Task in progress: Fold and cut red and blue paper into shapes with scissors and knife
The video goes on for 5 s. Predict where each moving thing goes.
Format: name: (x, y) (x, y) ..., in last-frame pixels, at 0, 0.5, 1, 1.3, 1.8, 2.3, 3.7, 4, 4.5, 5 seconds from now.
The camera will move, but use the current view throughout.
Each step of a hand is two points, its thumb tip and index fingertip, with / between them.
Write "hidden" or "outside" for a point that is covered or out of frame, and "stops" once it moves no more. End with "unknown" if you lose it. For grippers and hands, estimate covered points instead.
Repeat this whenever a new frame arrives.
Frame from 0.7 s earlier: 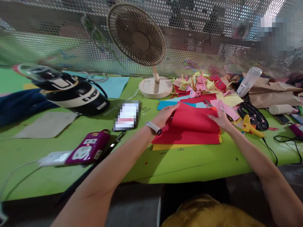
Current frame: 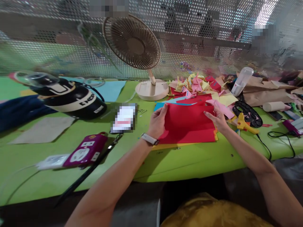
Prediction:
red paper sheet: (188, 120) (189, 123) (190, 121) (190, 122) (190, 122) (190, 122) (190, 123) (192, 122) (191, 123) (190, 126)
left hand: (167, 105)/(169, 110) (172, 112)/(170, 113) (176, 114)/(175, 115) (177, 115)/(175, 118) (177, 114)/(173, 121) (176, 115)/(170, 121) (176, 115)/(172, 122) (176, 115)/(171, 122) (177, 115)/(173, 122) (179, 118)/(169, 125)
right hand: (205, 112)/(204, 109) (206, 112)/(207, 111) (208, 112)/(211, 102) (207, 111)/(209, 106) (207, 111)/(210, 106) (210, 109)/(210, 112) (211, 108)/(211, 113) (211, 108)/(211, 112) (211, 108)/(211, 111) (206, 113)/(210, 118)

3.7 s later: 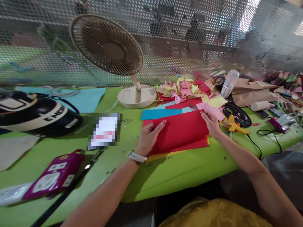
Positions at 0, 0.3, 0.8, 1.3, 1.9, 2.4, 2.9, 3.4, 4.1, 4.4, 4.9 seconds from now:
right hand: (201, 113)/(202, 117) (202, 113)/(202, 116) (202, 113)/(203, 115) (197, 117)/(201, 122) (196, 122)/(198, 121) (197, 122)/(196, 120) (190, 125)/(191, 122) (192, 125)/(192, 122) (196, 125)/(198, 121) stops

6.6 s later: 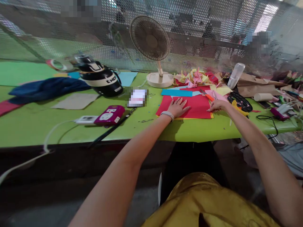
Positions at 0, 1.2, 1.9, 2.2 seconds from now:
left hand: (190, 107)/(186, 101) (196, 112)/(189, 112) (179, 115)/(170, 114) (178, 115)/(170, 114)
right hand: (205, 112)/(211, 111) (196, 113)/(204, 111) (196, 113)/(204, 111) (203, 113)/(211, 112)

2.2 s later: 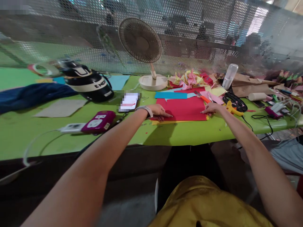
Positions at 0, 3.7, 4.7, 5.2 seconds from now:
red paper sheet: (185, 109) (176, 93) (168, 97) (167, 95)
left hand: (173, 118)/(164, 117) (166, 94)/(167, 94) (159, 99)/(158, 100) (158, 98)/(157, 99)
right hand: (199, 115)/(207, 113) (143, 124)/(143, 124) (208, 95)/(207, 93) (201, 98)/(203, 99)

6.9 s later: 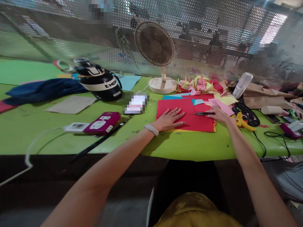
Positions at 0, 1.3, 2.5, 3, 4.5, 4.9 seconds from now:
red paper sheet: (179, 109) (180, 108) (182, 110) (184, 108) stops
orange-handled knife: (205, 113) (203, 115) (201, 116) (203, 115) (201, 116) (197, 117)
left hand: (183, 124)/(185, 113) (183, 124)/(183, 112) (187, 121)/(186, 110) (185, 121)/(183, 109) (176, 115)/(179, 109) (177, 115)/(179, 109)
right hand: (206, 116)/(204, 112) (203, 117)/(201, 113) (202, 118)/(199, 114) (201, 117)/(199, 113) (201, 118)/(198, 114) (200, 118)/(197, 115)

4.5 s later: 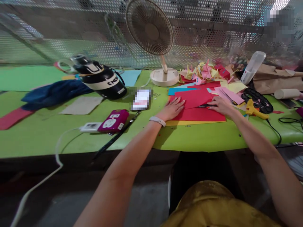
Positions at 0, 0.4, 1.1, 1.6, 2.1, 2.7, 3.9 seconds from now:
orange-handled knife: (208, 106) (204, 107) (204, 107) (202, 107) (201, 107) (199, 108) (192, 112)
right hand: (208, 108)/(205, 104) (207, 109)/(203, 105) (204, 109)/(201, 105) (203, 109)/(201, 105) (202, 109)/(200, 105) (202, 110)/(199, 106) (198, 114)/(195, 110)

